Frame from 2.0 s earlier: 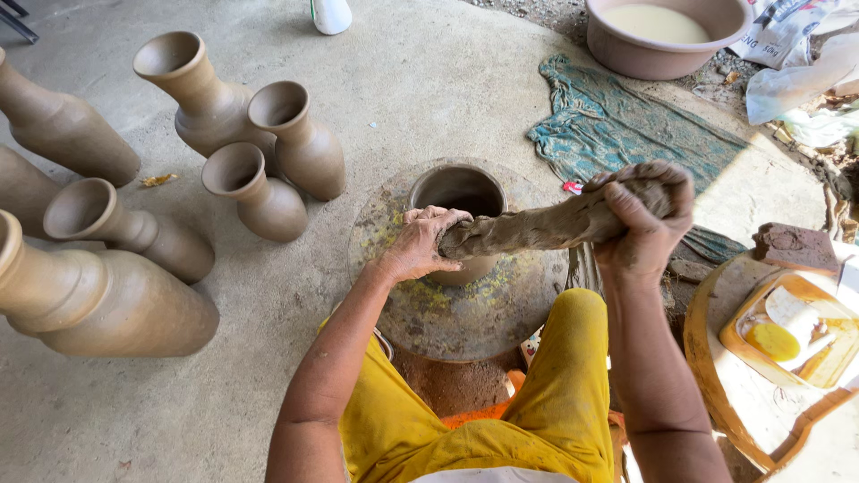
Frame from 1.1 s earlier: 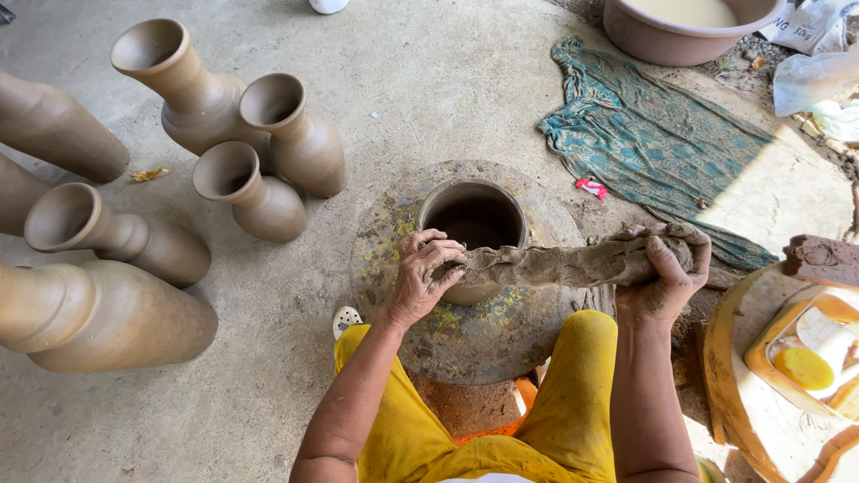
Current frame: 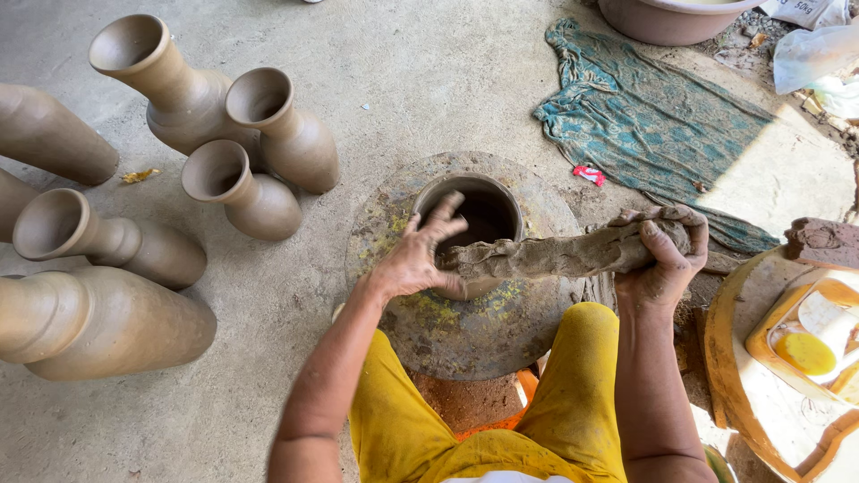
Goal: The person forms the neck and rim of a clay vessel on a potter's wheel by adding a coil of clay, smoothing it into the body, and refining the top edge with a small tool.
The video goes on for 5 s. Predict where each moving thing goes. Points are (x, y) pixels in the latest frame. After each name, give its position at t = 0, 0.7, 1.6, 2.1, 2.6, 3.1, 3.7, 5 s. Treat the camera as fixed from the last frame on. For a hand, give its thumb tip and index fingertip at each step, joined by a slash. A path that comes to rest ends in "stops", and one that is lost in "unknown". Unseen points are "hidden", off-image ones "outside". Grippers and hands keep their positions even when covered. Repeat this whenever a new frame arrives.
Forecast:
thick clay coil: (561, 255) (564, 240) (568, 201) (565, 188) (563, 181) (548, 201) (548, 229) (522, 224)
left hand: (463, 293)/(467, 224) (466, 301)/(487, 217) (498, 289)/(497, 192) (516, 278)/(504, 179) (509, 229)/(481, 155) (427, 309)/(395, 297) (485, 287)/(499, 188) (484, 281)/(494, 200)
right hand: (645, 229)/(676, 214) (631, 198)/(655, 182) (613, 149)/(634, 136) (604, 130)/(622, 119) (601, 123)/(618, 113) (609, 141)/(629, 132) (593, 185)/(616, 175) (556, 171)/(572, 162)

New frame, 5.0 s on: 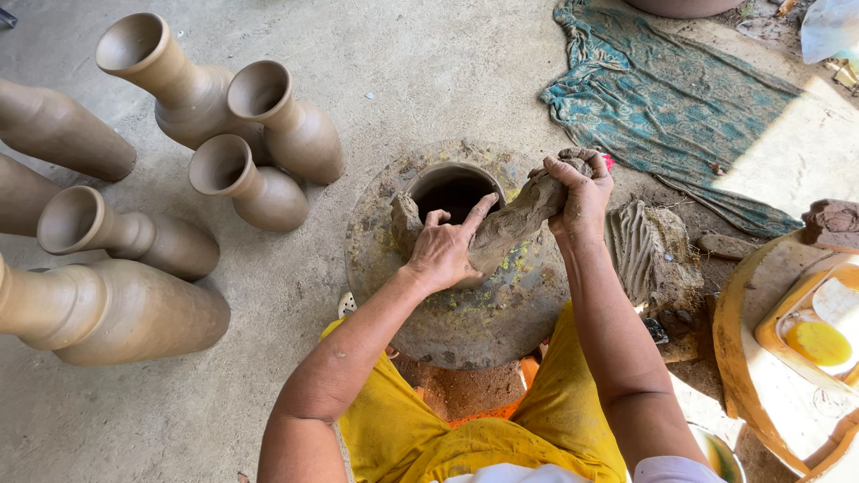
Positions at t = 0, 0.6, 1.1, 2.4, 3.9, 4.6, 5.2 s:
thick clay coil: (518, 219) (516, 215) (514, 204) (502, 234) (496, 229) (494, 226) (494, 235)
left hand: (482, 277)/(489, 195) (494, 268)/(485, 187) (508, 258)/(480, 171) (474, 282)/(484, 181) (473, 280)/(482, 190) (483, 282)/(485, 185) (481, 286)/(484, 189)
right hand: (551, 164)/(568, 154) (544, 156)/(563, 147) (535, 142)/(551, 135) (528, 188)/(540, 185) (563, 163)/(544, 171) (533, 240)/(565, 230) (546, 246)/(585, 245)

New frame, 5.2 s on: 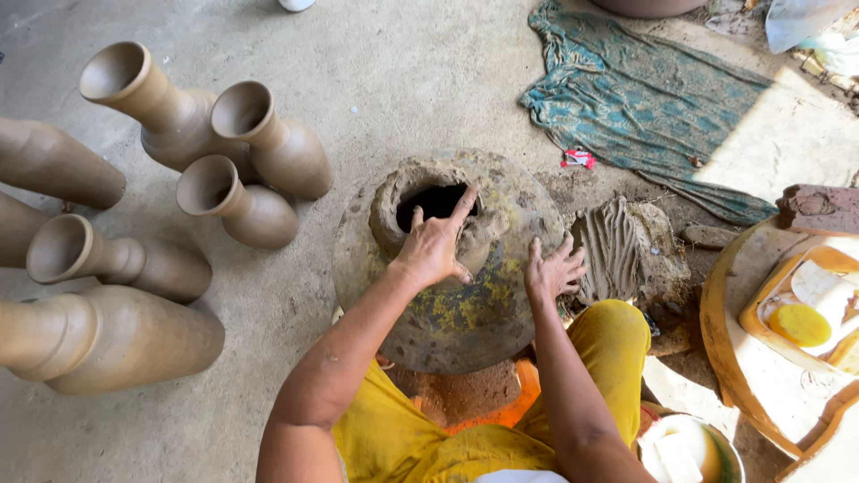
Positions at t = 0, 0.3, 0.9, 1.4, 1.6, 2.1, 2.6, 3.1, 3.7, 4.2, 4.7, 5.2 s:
left hand: (472, 279)/(468, 185) (468, 269)/(466, 188) (467, 264)/(467, 190) (472, 266)/(470, 188) (477, 272)/(472, 179) (470, 265)/(470, 192) (475, 264)/(473, 191) (476, 260)/(470, 186) (476, 244)/(474, 182) (453, 265)/(443, 220) (482, 235)/(448, 229) (471, 227)/(443, 208)
right hand: (535, 239)/(574, 236) (533, 217)/(568, 204) (524, 249)/(560, 241) (538, 218)/(573, 208) (524, 232)/(556, 219) (527, 252)/(561, 244) (537, 224)/(571, 215) (528, 242)/(561, 231) (516, 242)/(553, 225) (497, 210)/(493, 200) (487, 253)/(487, 239) (469, 300)/(460, 304)

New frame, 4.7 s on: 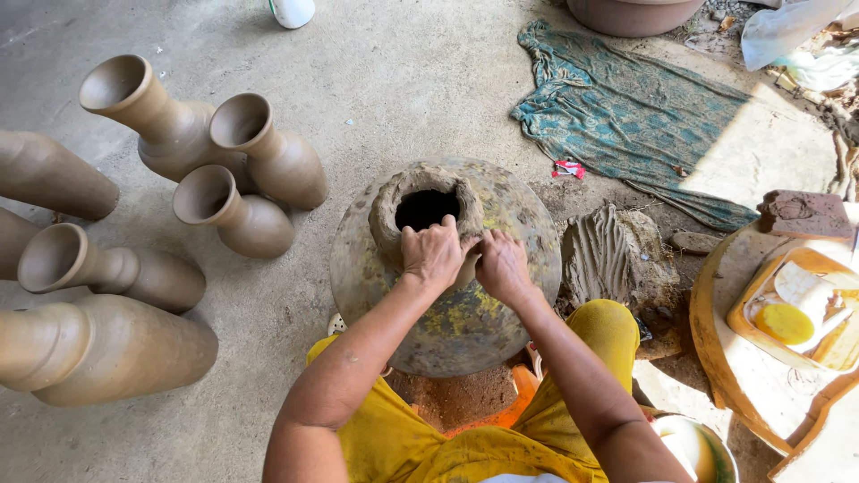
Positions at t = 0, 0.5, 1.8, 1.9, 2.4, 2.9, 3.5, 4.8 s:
left hand: (480, 238)/(447, 232) (470, 230)/(442, 212) (454, 253)/(429, 237) (443, 265)/(425, 242) (472, 242)/(446, 239) (496, 237)/(458, 231) (445, 257)/(427, 239) (429, 241)/(425, 224)
right hand: (484, 256)/(484, 242) (468, 301)/(459, 305) (484, 321)/(466, 311) (499, 255)/(495, 264) (492, 245)/(496, 222) (429, 347)/(435, 340) (505, 219)/(492, 186) (481, 280)/(472, 229)

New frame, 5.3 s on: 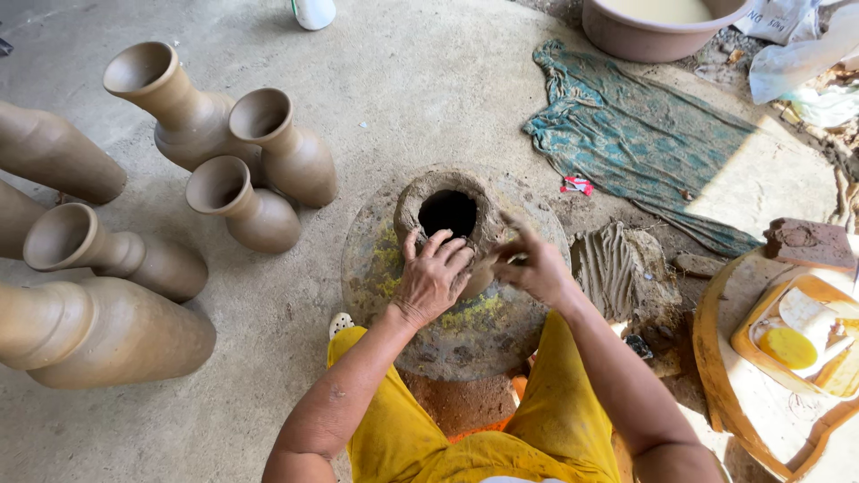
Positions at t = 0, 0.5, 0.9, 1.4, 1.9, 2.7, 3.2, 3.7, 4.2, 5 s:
left hand: (470, 267)/(466, 246) (451, 246)/(448, 222) (469, 261)/(464, 238) (481, 261)/(474, 234) (446, 270)/(431, 239) (486, 274)/(454, 223) (479, 275)/(478, 251) (434, 237)/(427, 218) (443, 237)/(442, 220) (457, 256)/(450, 236)
right hand: (497, 267)/(499, 216) (460, 249)/(467, 231) (488, 248)/(492, 236) (514, 249)/(518, 233) (508, 253)/(476, 230) (490, 248)/(493, 234) (491, 277)/(487, 258) (603, 247)/(593, 246) (762, 270)/(776, 258) (477, 247)/(467, 231)

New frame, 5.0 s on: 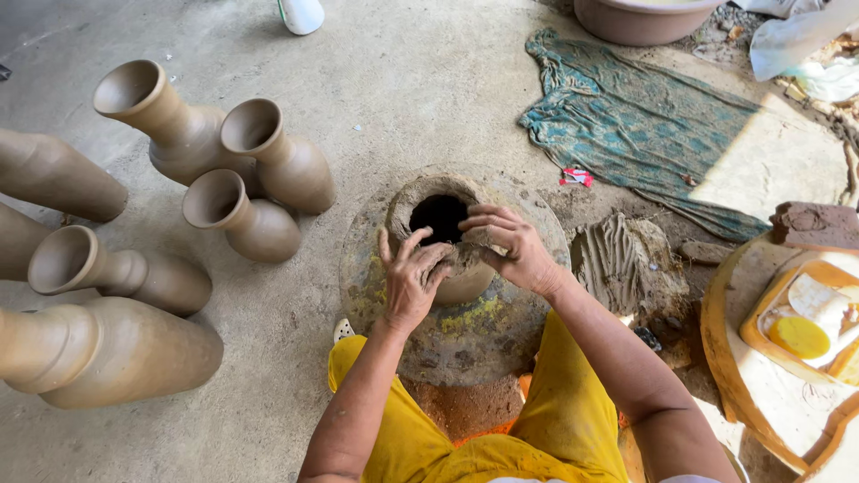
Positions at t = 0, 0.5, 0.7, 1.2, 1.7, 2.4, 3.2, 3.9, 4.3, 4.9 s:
left hand: (455, 265)/(447, 245) (445, 266)/(437, 255) (446, 267)/(440, 256) (444, 277)/(433, 255) (466, 279)/(400, 235) (427, 227)/(387, 194) (437, 182)/(439, 173) (447, 176)/(467, 131) (441, 178)/(472, 141) (438, 187)/(476, 146)
right hand: (473, 255)/(462, 240) (458, 262)/(453, 252) (477, 256)/(477, 247) (486, 237)/(475, 219) (483, 237)/(493, 225) (514, 243)/(524, 213) (514, 329)/(519, 335) (525, 283)/(531, 260) (509, 309)/(526, 310) (512, 305)/(527, 305)

